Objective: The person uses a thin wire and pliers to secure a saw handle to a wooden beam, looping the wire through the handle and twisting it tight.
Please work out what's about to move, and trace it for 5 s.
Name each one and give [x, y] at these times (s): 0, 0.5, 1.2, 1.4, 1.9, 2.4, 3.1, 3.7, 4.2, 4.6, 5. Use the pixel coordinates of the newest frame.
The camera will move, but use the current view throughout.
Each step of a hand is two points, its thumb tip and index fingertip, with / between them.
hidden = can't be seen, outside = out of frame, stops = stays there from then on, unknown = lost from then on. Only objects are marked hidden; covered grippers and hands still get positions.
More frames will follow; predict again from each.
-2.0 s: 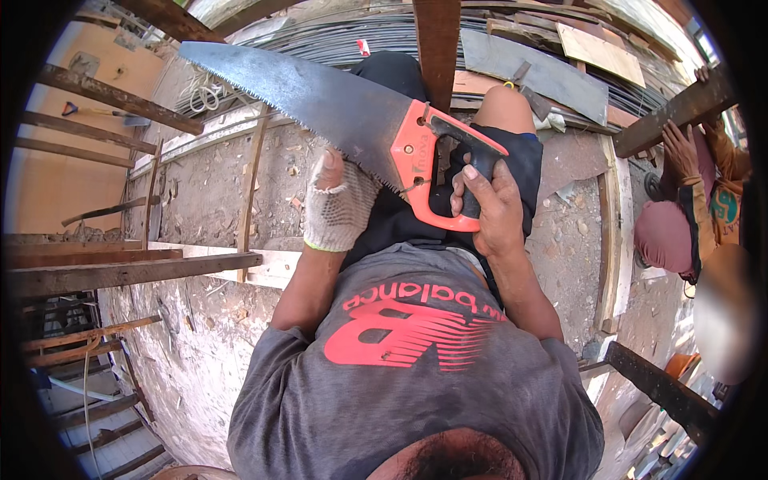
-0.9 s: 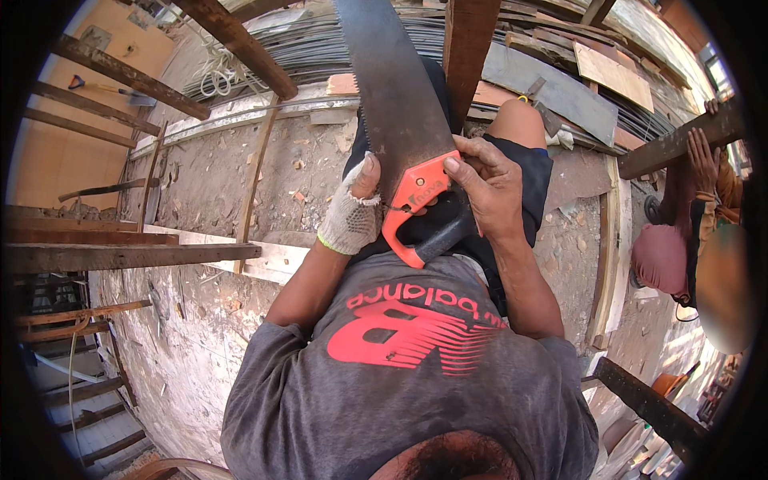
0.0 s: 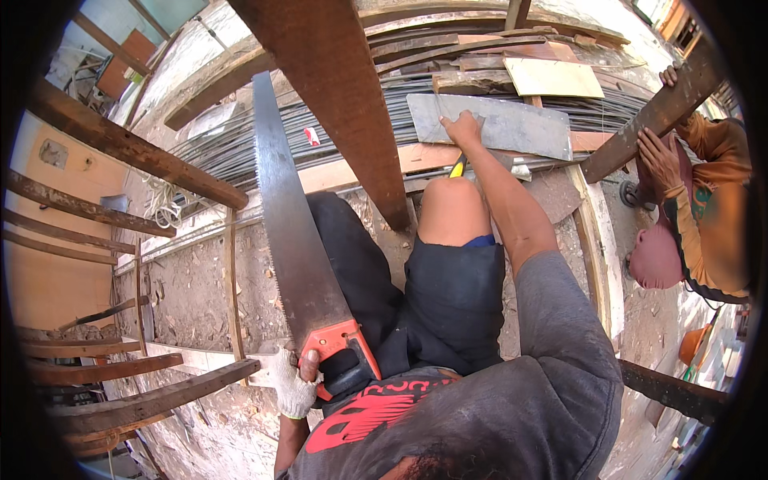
hand saw with orange handle: [306, 282] [321, 266] [339, 261] stops
thin wire: hidden [467, 123] [605, 266] [556, 244] [543, 175] [563, 197] [546, 253] [533, 253] [503, 246] [511, 258] [493, 270]
left hand: [313, 351]/[304, 359] [313, 338]/[291, 336] [553, 263]/[535, 228] [520, 122]/[544, 128] [549, 171]/[554, 169] [546, 246]/[548, 245] [533, 220]/[541, 205] [528, 236]/[522, 225] [473, 161]/[477, 163] [509, 220]/[509, 223] [504, 200]/[504, 200]
right hand: [441, 119]/[460, 118] [453, 98]/[449, 95] [561, 345]/[565, 317] [523, 338]/[521, 320] [537, 324]/[536, 312] [597, 284]/[595, 243] [549, 243]/[537, 226] [539, 249]/[526, 231] [510, 285]/[494, 266] [521, 273]/[507, 255] [496, 290]/[486, 276]

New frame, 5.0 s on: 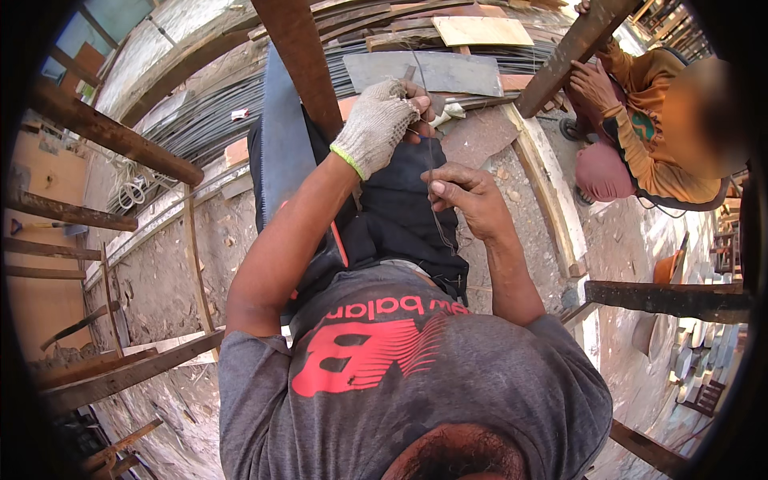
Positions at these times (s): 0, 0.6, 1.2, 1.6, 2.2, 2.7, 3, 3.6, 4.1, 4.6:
thin wire: [430, 162] [431, 159] [440, 168] [443, 148] [448, 177] [505, 182] [487, 198] [491, 185] [460, 189] [463, 181]
left hand: [425, 96]/[428, 100] [426, 142]/[414, 146] [431, 125]/[423, 134] [438, 133]/[426, 145] [454, 140]/[444, 156] [507, 198]/[491, 206] [490, 220]/[487, 235] [473, 183]/[470, 203] [452, 173]/[432, 202] [449, 182]/[437, 211]
right hand: [436, 181]/[426, 174] [437, 158]/[433, 159] [442, 162]/[440, 158] [452, 130]/[449, 133] [443, 168]/[452, 177] [485, 191]/[494, 200] [487, 193]/[493, 211] [488, 184]/[486, 186] [485, 170]/[475, 162] [487, 144]/[480, 147]

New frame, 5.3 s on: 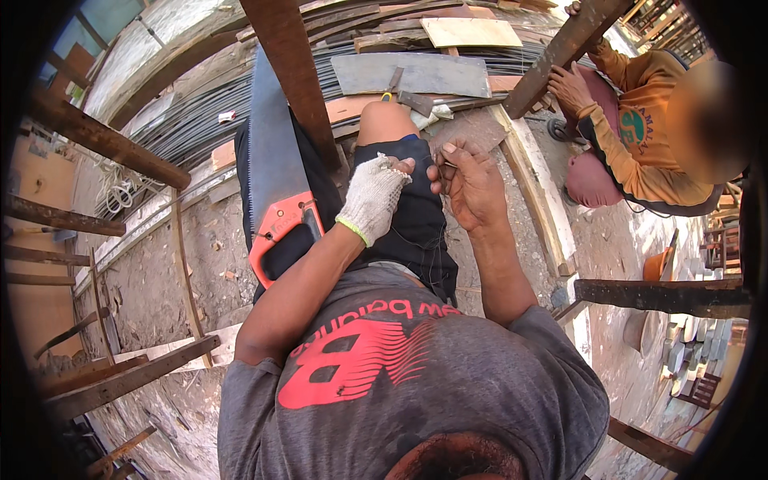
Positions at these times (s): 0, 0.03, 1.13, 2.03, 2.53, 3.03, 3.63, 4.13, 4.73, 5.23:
thin wire: [437, 178] [435, 178] [419, 177] [418, 182] [415, 184] [415, 186] [406, 196] [394, 188] [401, 189] [406, 195]
left hand: [413, 163]/[402, 179] [414, 166]/[404, 180] [398, 144]/[402, 156] [402, 148]/[404, 151] [402, 155]/[400, 154] [396, 140]/[399, 143] [404, 138]/[397, 131] [383, 109]/[382, 115] [363, 139]/[360, 130] [382, 170]/[389, 159]
right hand: [450, 146]/[445, 149] [447, 146]/[442, 149] [436, 151]/[431, 143] [425, 154]/[421, 155] [420, 156]/[417, 156] [418, 158]/[415, 153] [400, 166]/[404, 147] [404, 173]/[411, 143] [415, 152]/[422, 130] [401, 162]/[408, 137]

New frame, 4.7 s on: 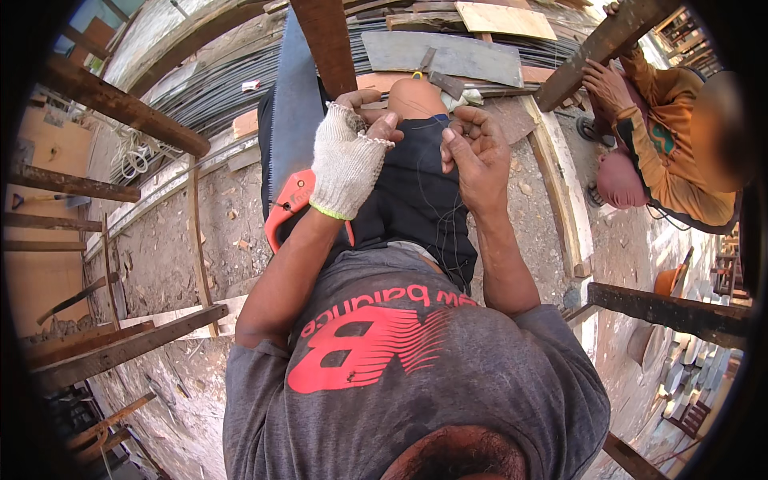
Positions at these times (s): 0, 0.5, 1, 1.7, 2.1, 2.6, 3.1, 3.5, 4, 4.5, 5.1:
thin wire: [430, 168] [435, 175] [427, 171] [431, 170] [443, 177] [424, 171] [418, 165] [411, 163] [454, 142] [369, 26] [290, 33]
left hand: [395, 114]/[392, 104] [412, 146]/[420, 136] [417, 104]/[408, 110] [393, 91]/[369, 78] [408, 113]/[420, 121] [435, 127]/[439, 141] [423, 117]/[431, 128] [410, 58]/[425, 73] [368, 19]/[378, 32] unknown
right hand: [447, 132]/[455, 111] [431, 140]/[441, 117] [442, 137]/[442, 119] [464, 126]/[458, 126] [461, 109]/[457, 108] [472, 84]/[473, 74] [451, 93]/[446, 80] [419, 125]/[425, 121] [590, 163]/[585, 166] [568, 304]/[568, 303] [567, 236]/[565, 231]

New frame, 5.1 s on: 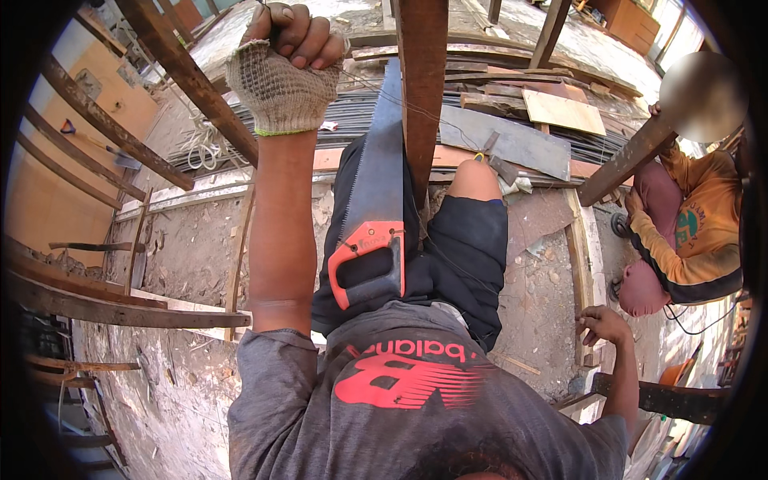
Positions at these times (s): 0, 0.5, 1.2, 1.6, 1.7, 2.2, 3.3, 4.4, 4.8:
thin wire: [414, 110] [465, 121] [407, 176] [395, 209] [407, 206] [440, 195] [471, 136] [450, 128] [456, 123]
left hand: [261, 7]/[281, 24] outside [182, 38]/[199, 30] [186, 63]/[204, 56] [188, 61]/[205, 57] [340, 110]/[366, 114] [436, 149]/[456, 131] [416, 63]/[445, 60] [424, 55]/[443, 67]
right hand: [584, 325]/[583, 320] [622, 213]/[651, 162] [506, 261]/[498, 263] [513, 312]/[506, 313] [529, 303]/[522, 305] [529, 260]/[560, 214] [486, 154]/[488, 141] [473, 131]/[463, 136] [465, 139]/[461, 133]

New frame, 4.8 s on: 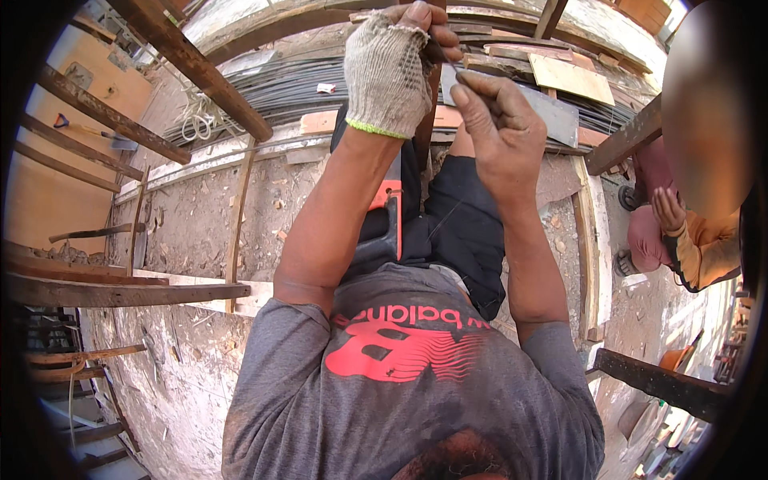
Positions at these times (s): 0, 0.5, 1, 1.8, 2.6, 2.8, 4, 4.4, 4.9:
hand saw with orange handle: [391, 174] [391, 174] [391, 174] [369, 167] [372, 172] [369, 167] [374, 160] stops
thin wire: [454, 72] [453, 135] [417, 169] [369, 204] [467, 211] [491, 222] [325, 197] [299, 200] [372, 217]
dark metal pliers: hidden hidden hidden hidden hidden hidden [499, 317] [476, 316] [527, 318]
left hand: [415, 1]/[437, 14] [446, 124]/[422, 132] [412, 171]/[398, 163] [349, 217]/[343, 219] [352, 223]/[343, 215] [334, 218]/[320, 205] [229, 183]/[249, 189] [117, 205]/[125, 155] [391, 224]/[386, 227]
right hand: [464, 89]/[460, 83] [472, 154]/[463, 134] [425, 175]/[422, 171] [383, 214]/[375, 204] [379, 212]/[381, 206] [381, 216]/[380, 210] [545, 214]/[539, 211] [472, 318]/[488, 308] [534, 311]/[527, 317]

